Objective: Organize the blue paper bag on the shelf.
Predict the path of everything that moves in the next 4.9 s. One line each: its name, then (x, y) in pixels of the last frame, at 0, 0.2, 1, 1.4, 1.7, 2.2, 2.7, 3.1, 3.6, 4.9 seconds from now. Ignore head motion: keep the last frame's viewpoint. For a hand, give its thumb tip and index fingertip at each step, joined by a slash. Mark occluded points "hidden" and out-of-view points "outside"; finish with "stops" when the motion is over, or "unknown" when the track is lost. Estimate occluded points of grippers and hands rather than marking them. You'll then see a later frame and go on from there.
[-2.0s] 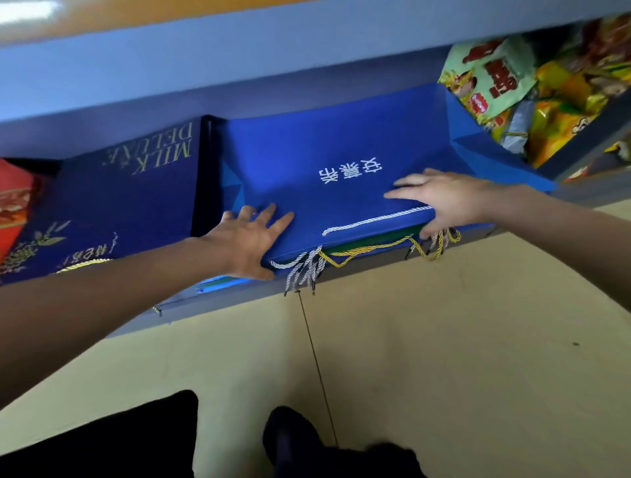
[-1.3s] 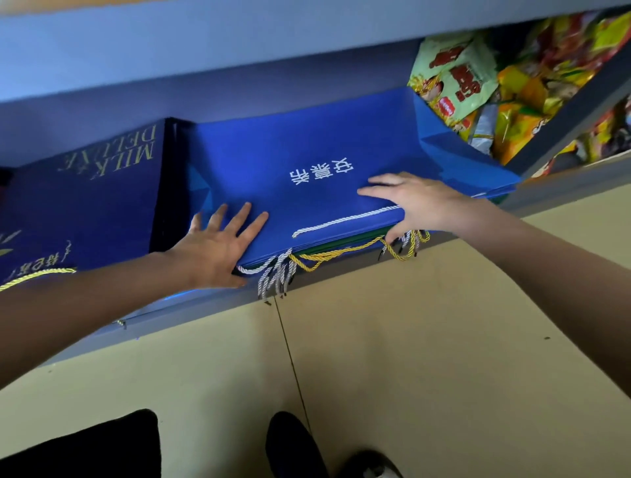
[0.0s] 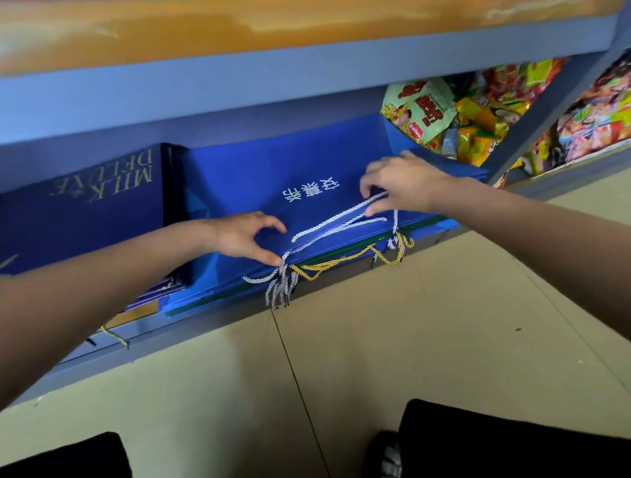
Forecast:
left hand: (279, 263)/(285, 233) (291, 249)/(283, 223) (285, 250)/(287, 232) (292, 261)/(288, 233) (293, 251)/(287, 231) (317, 231)/(291, 234) (314, 229)/(301, 233) (277, 267)/(282, 234) (284, 258)/(284, 227) (326, 247)/(338, 225)
right hand: (361, 211)/(366, 195) (354, 174)/(365, 153) (388, 205)/(411, 187) (403, 209)/(405, 202) (397, 185)/(408, 175) (389, 212)/(403, 206) (414, 232)/(430, 225) (317, 269)/(327, 262) (289, 260)/(294, 264) (410, 248)/(404, 253)

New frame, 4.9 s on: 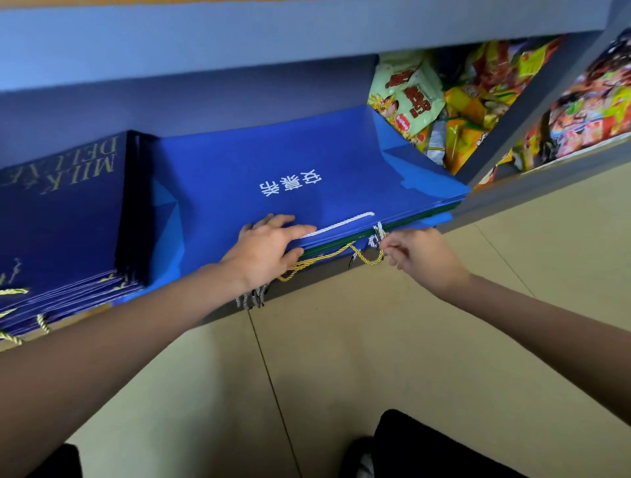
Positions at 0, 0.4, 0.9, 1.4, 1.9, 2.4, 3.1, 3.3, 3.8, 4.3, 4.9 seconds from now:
stack of blue paper bags: (286, 185) (284, 178) (282, 173) (276, 173) (282, 184) (283, 179) (287, 172) (287, 170) (284, 173) (283, 178) (271, 172)
left hand: (301, 244)/(315, 221) (299, 234)/(305, 220) (292, 212)/(299, 209) (288, 206)/(297, 203) (302, 259)/(310, 220) (296, 242)/(311, 213) (295, 225)/(308, 206) (296, 229)/(307, 205) (297, 218)/(310, 203) (286, 243)/(300, 208) (244, 230)/(257, 215)
right hand: (391, 246)/(385, 251) (415, 224)/(411, 223) (315, 243)/(321, 240) (310, 209)/(308, 211) (376, 226)/(376, 227) (389, 208)/(405, 192) (356, 206)/(367, 206) (386, 202)/(384, 206) (403, 199)/(405, 205) (329, 242)/(335, 243) (258, 280)/(267, 272)

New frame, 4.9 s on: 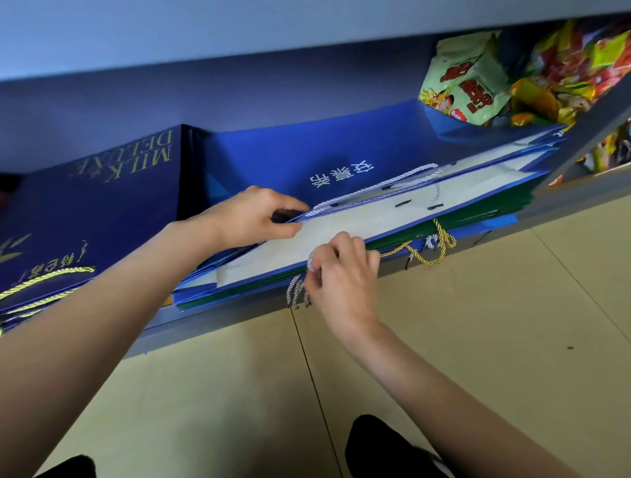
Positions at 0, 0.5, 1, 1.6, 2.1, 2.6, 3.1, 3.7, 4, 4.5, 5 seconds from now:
stack of blue paper bags: (330, 166) (332, 167) (334, 174) (342, 180) (344, 181) (345, 180) (349, 170) (348, 163) (346, 172) (344, 178) (343, 179)
green paper bags with gold handles: (394, 239) (394, 239) (394, 239) (394, 239) (394, 239) (394, 239) (378, 233) (390, 217) (389, 232) (366, 253) (366, 253)
left hand: (300, 226)/(312, 211) (302, 230)/(313, 217) (306, 236)/(314, 219) (367, 251)/(370, 208) (365, 255)/(372, 209) (350, 247)/(350, 206) (347, 222)/(349, 187) (348, 213)/(349, 177) (350, 238)/(352, 198) (325, 280)/(348, 209) (314, 271)/(327, 216)
right hand: (311, 278)/(320, 269) (433, 183)/(433, 201) (385, 251)/(383, 233) (466, 230)/(463, 214) (463, 231)/(452, 212) (443, 243)/(450, 243) (448, 221)/(459, 211) (499, 190)/(509, 182) (490, 204)/(506, 197) (465, 237)/(470, 232) (361, 281)/(362, 267)

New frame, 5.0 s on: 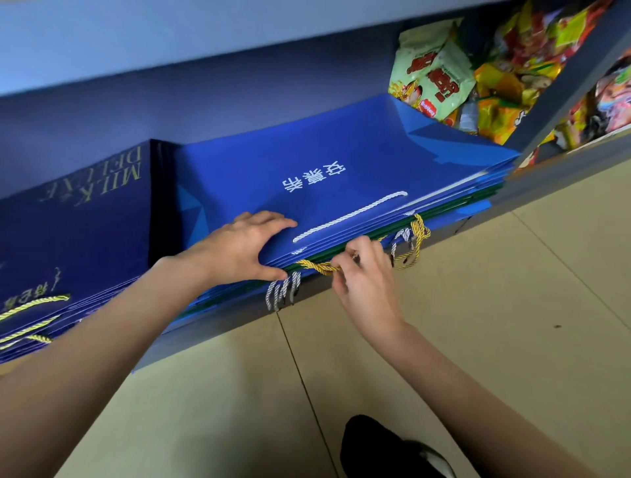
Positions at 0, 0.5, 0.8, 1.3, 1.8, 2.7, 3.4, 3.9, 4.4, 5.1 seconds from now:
stack of blue paper bags: (311, 179) (307, 180) (307, 179) (302, 170) (291, 150) (296, 151) (296, 152) (301, 165) (301, 172) (309, 177)
green paper bags with gold handles: (325, 256) (325, 256) (321, 250) (315, 239) (300, 218) (311, 223) stops
left hand: (289, 275)/(299, 218) (296, 273)/(298, 216) (296, 272)/(298, 217) (289, 248)/(294, 209) (268, 198)/(273, 173) (267, 203)/(267, 182) (267, 207)/(267, 189) (288, 236)/(283, 217) (323, 226)/(317, 187) (299, 256)/(304, 224)
right hand: (340, 279)/(339, 265) (327, 279)/(331, 269) (386, 249)/(382, 250) (431, 139)/(426, 133) (431, 155)/(429, 156) (402, 238)/(417, 242) (363, 230)/(346, 223) (407, 191)/(414, 169) (402, 181)/(388, 152) (374, 250)/(371, 206)

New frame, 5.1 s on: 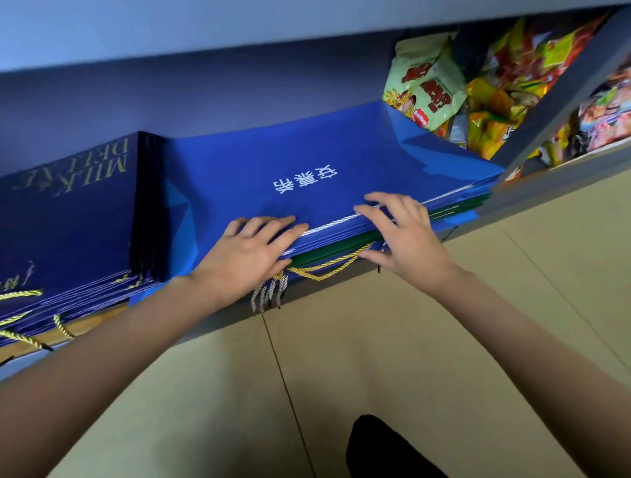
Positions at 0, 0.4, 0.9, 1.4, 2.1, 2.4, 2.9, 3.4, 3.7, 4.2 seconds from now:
stack of blue paper bags: (301, 179) (300, 174) (296, 152) (303, 141) (292, 150) (292, 154) (302, 114) (292, 157) (298, 178) (307, 159)
green paper bags with gold handles: (330, 251) (323, 233) (314, 189) (308, 164) (297, 204) (290, 220) (292, 206) (302, 242) (302, 242) (298, 175)
left hand: (288, 258)/(294, 227) (287, 269)/(299, 203) (266, 207)/(275, 160) (257, 191)/(262, 145) (273, 237)/(275, 181) (256, 232)/(268, 197) (234, 173)/(236, 142) (258, 232)/(261, 204) (269, 288)/(277, 223) (239, 218)/(243, 170)
right hand: (363, 255)/(362, 212) (352, 219)/(352, 191) (347, 229)/(358, 215) (427, 187)/(424, 190) (454, 112)/(451, 105) (433, 141)/(440, 131) (363, 181)/(362, 156) (441, 189)/(423, 185) (342, 250)/(330, 202) (331, 172)/(340, 131)

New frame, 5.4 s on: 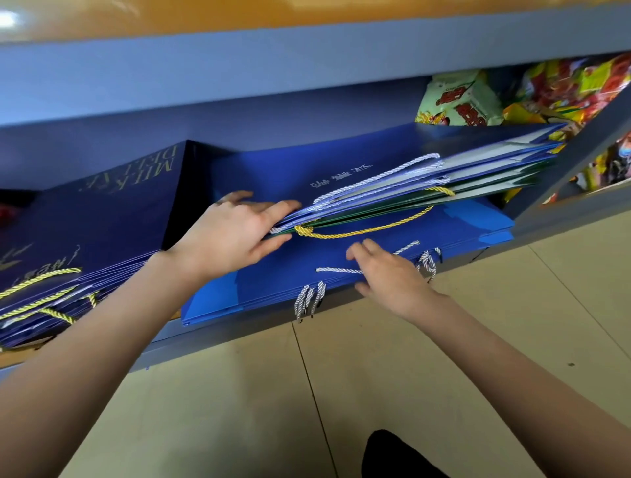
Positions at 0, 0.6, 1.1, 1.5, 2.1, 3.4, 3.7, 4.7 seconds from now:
stack of blue paper bags: (340, 175) (342, 165) (354, 117) (355, 130) (359, 131) (339, 192) stops
green paper bags with gold handles: (360, 212) (359, 200) (363, 138) (359, 154) (364, 151) (362, 262) stops
blue paper bag with white handles: (335, 251) (358, 238) (336, 220) (367, 272) stops
left hand: (289, 229)/(288, 203) (293, 221)/(302, 186) (280, 154)/(272, 120) (280, 176)/(274, 144) (280, 177)/(270, 145) (327, 297)/(320, 238) (326, 286)/(323, 233) (327, 296)/(320, 233)
right hand: (355, 274)/(351, 255) (405, 160)/(415, 167) (400, 214)/(375, 196) (367, 198)/(371, 168) (402, 207)/(394, 205) (425, 226)/(424, 202) (416, 254)/(410, 200) (381, 257)/(374, 208)

